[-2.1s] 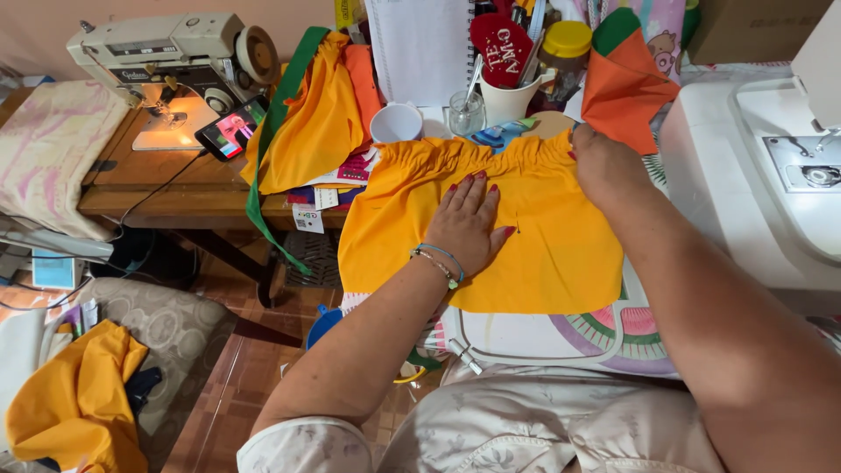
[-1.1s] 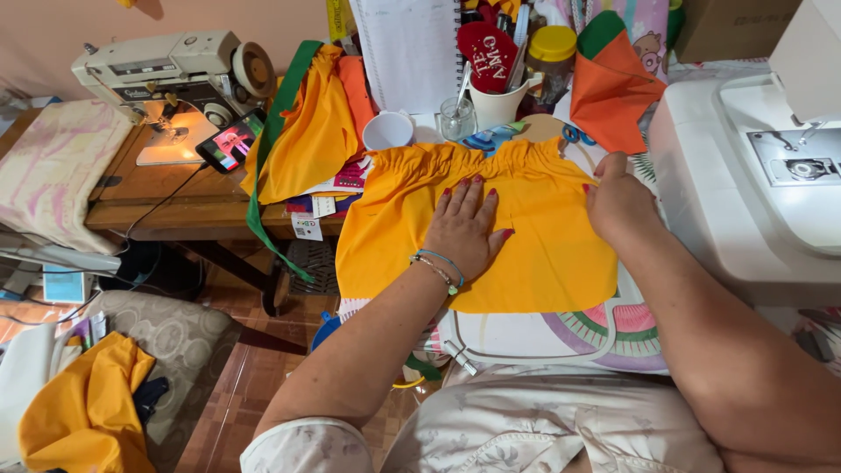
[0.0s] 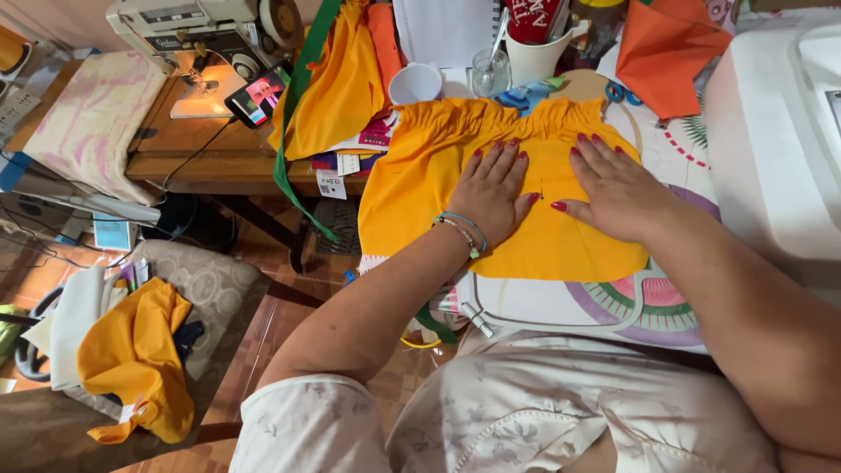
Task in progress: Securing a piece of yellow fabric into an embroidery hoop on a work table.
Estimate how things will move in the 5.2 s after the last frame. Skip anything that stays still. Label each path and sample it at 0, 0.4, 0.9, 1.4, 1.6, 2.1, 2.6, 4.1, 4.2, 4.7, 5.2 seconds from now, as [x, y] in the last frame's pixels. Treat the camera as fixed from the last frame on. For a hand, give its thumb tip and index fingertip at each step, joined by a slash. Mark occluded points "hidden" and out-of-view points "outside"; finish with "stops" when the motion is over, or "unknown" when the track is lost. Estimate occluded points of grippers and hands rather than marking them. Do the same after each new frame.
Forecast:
gray inner embroidery hoop: hidden hidden hidden hidden hidden hidden outside [545, 231] [546, 232] [556, 231] [557, 227]
left hand: [538, 194]/[524, 156] [536, 195]/[524, 153] [530, 188]/[522, 149] [534, 193]/[519, 152] [533, 192]/[509, 151] [527, 195]/[508, 153] [529, 195]/[509, 155] [530, 199]/[508, 158] [530, 201]/[508, 159] [528, 198]/[509, 153] [486, 167]/[499, 146]
right hand: [558, 200]/[572, 155] [554, 200]/[576, 153] [555, 199]/[578, 145] [556, 203]/[576, 152] [559, 204]/[578, 151] [626, 231]/[625, 172] outside [596, 197]/[583, 165] [598, 197]/[585, 168] [618, 210]/[607, 174] [622, 208]/[609, 174]

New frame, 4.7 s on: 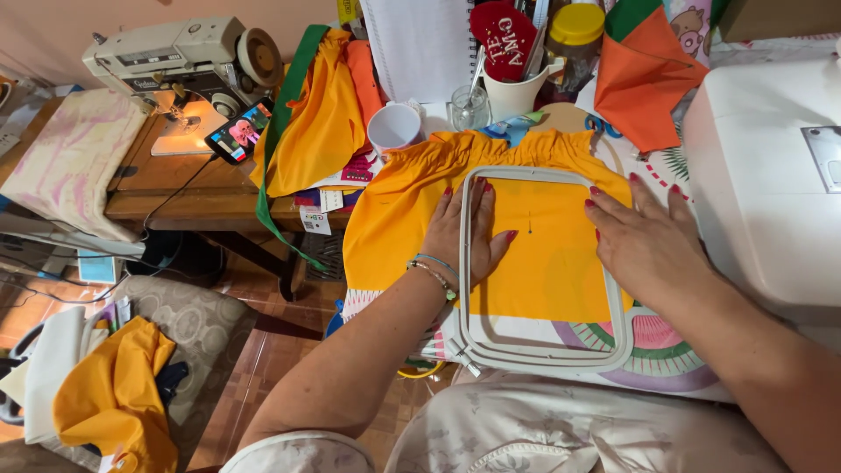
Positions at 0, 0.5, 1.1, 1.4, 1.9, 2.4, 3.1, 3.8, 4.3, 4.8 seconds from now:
left hand: [511, 233]/[491, 187] [468, 203]/[480, 181] [464, 199]/[468, 187] [469, 203]/[473, 187] [474, 203]/[477, 183] [512, 256]/[518, 211] [491, 273]/[476, 227] [414, 196]/[390, 193] [418, 187]/[411, 184] [469, 164]/[464, 144]
right hand: [603, 241]/[590, 205] [607, 240]/[592, 205] [605, 243]/[591, 207] [603, 247]/[593, 208] [606, 242]/[597, 207] [604, 247]/[599, 207] [604, 246]/[598, 208] [563, 220]/[559, 196] [482, 241]/[477, 201] [489, 235]/[499, 200]

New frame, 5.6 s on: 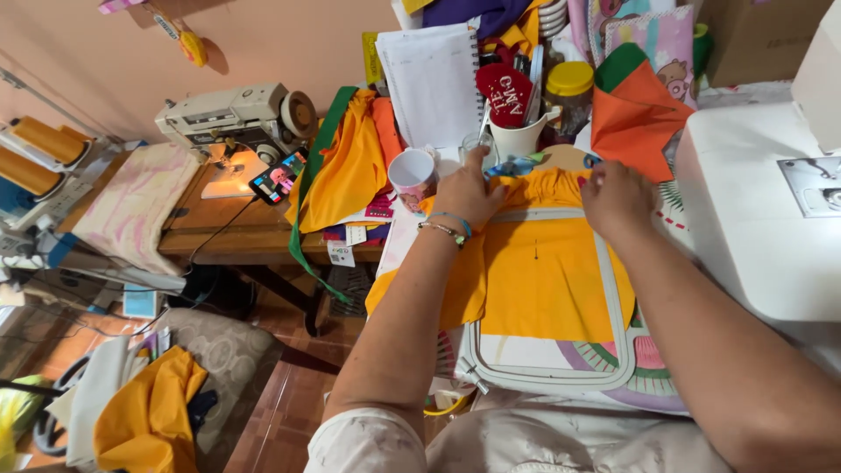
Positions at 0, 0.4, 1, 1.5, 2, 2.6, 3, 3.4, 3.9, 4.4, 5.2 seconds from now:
left hand: [504, 192]/[486, 162] [497, 203]/[484, 177] [469, 200]/[457, 189] [427, 195]/[433, 185] [422, 188]/[426, 177] [430, 189]/[405, 170] [431, 187]/[403, 170] [431, 187]/[403, 172] [432, 190]/[402, 174] [431, 187]/[400, 146] [455, 189]/[431, 148]
right hand: [583, 185]/[588, 175] [575, 181]/[588, 174] [596, 175]/[604, 166] [615, 165]/[622, 159] [617, 161]/[627, 155] [619, 159]/[631, 150] [622, 160]/[630, 151] [621, 158]/[630, 148] [619, 153]/[627, 146] [623, 156]/[633, 146] [597, 167]/[601, 155]

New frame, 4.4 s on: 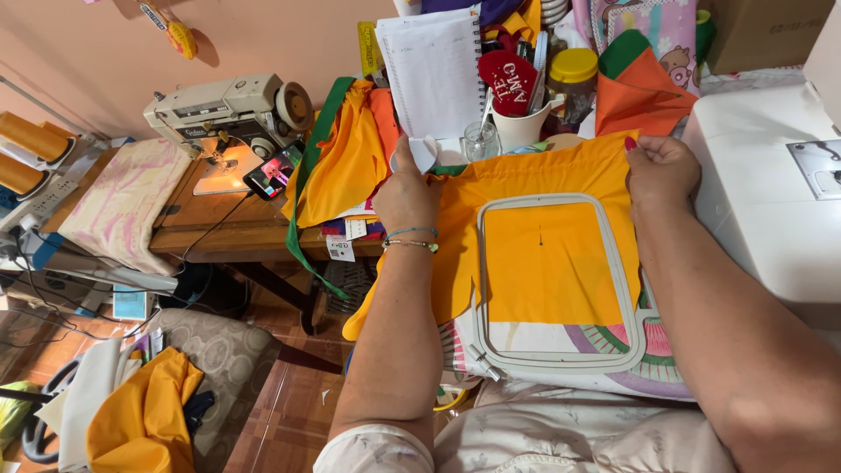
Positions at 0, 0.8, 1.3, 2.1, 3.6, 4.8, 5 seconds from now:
yellow fabric with gathered waistband: [513, 238] [509, 242] [504, 256] stops
left hand: [433, 179]/[401, 138] [457, 181]/[433, 139] [490, 284]/[531, 252] [467, 315]/[469, 305] [461, 319]/[467, 308] [467, 322]/[475, 310] [468, 318]/[475, 309]
right hand: [627, 145]/[637, 136] [601, 157]/[605, 145] [568, 225]/[566, 215] [502, 326]/[487, 306] [515, 319]/[497, 305] [497, 328]/[490, 317] [495, 327]/[493, 319]

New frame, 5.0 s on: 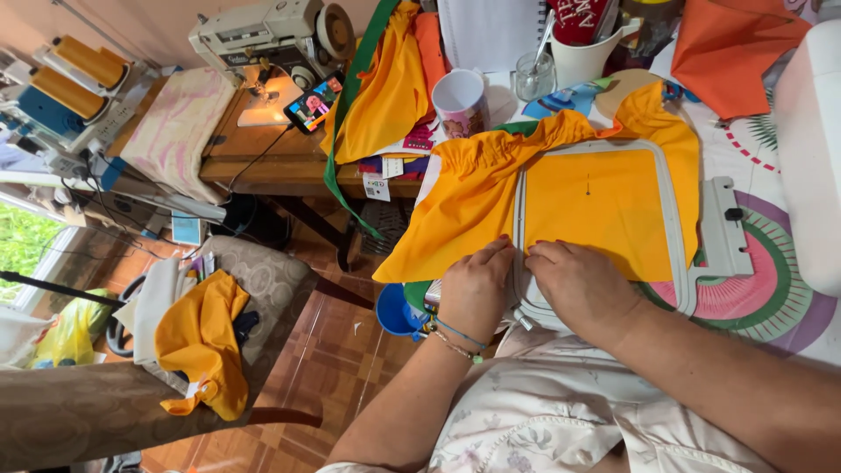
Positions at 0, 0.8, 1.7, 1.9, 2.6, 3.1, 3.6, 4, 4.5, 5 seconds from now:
left hand: [505, 258]/[514, 250] [510, 281]/[519, 255] [514, 250]/[502, 257] [519, 253]/[507, 257] [514, 251]/[506, 258] [515, 254]/[506, 262] [514, 255]/[506, 263] [514, 255]/[504, 264] [527, 282]/[529, 240] [518, 277]/[515, 235]
right hand: [532, 271]/[531, 262] [530, 268]/[530, 262] [538, 268]/[536, 265] [538, 269]/[537, 265] [539, 270]/[535, 270] [539, 271]/[536, 270] [539, 271]/[538, 272] [532, 277]/[531, 274] [634, 347]/[604, 310] [626, 374]/[591, 322]

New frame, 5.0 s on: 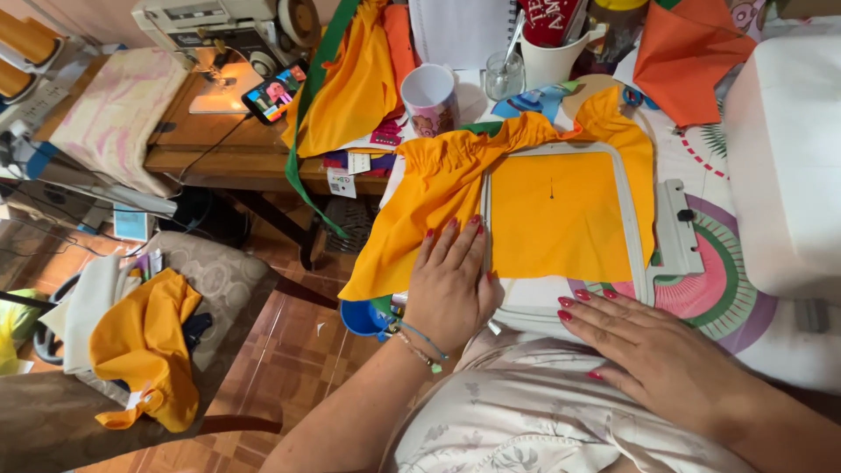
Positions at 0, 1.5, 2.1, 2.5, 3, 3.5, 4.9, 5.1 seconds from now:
yellow fabric with gathered waistband: [516, 200] [513, 195] [514, 195] [511, 197] [514, 198] [531, 191] [540, 186] [539, 185]
gray inner embroidery hoop: [562, 231] [562, 229] [562, 229] [563, 229] [566, 226] [579, 224] stops
gray outer embroidery hoop with screw and bracket: [565, 236] [565, 234] [565, 234] [566, 234] [568, 232] [581, 230] stops
left hand: [489, 276]/[487, 234] [492, 242]/[483, 199] [493, 243]/[485, 199] [493, 243]/[485, 200] [493, 185]/[482, 186] [505, 176]/[499, 173] [524, 98]/[514, 78] [518, 115]/[518, 95]
right hand: [594, 373]/[561, 322] [616, 211]/[666, 228] [607, 228]/[646, 239] [657, 257]/[658, 272] [638, 143]/[681, 159] [639, 118]/[644, 121] [654, 91]/[678, 79] [626, 98]/[638, 101]

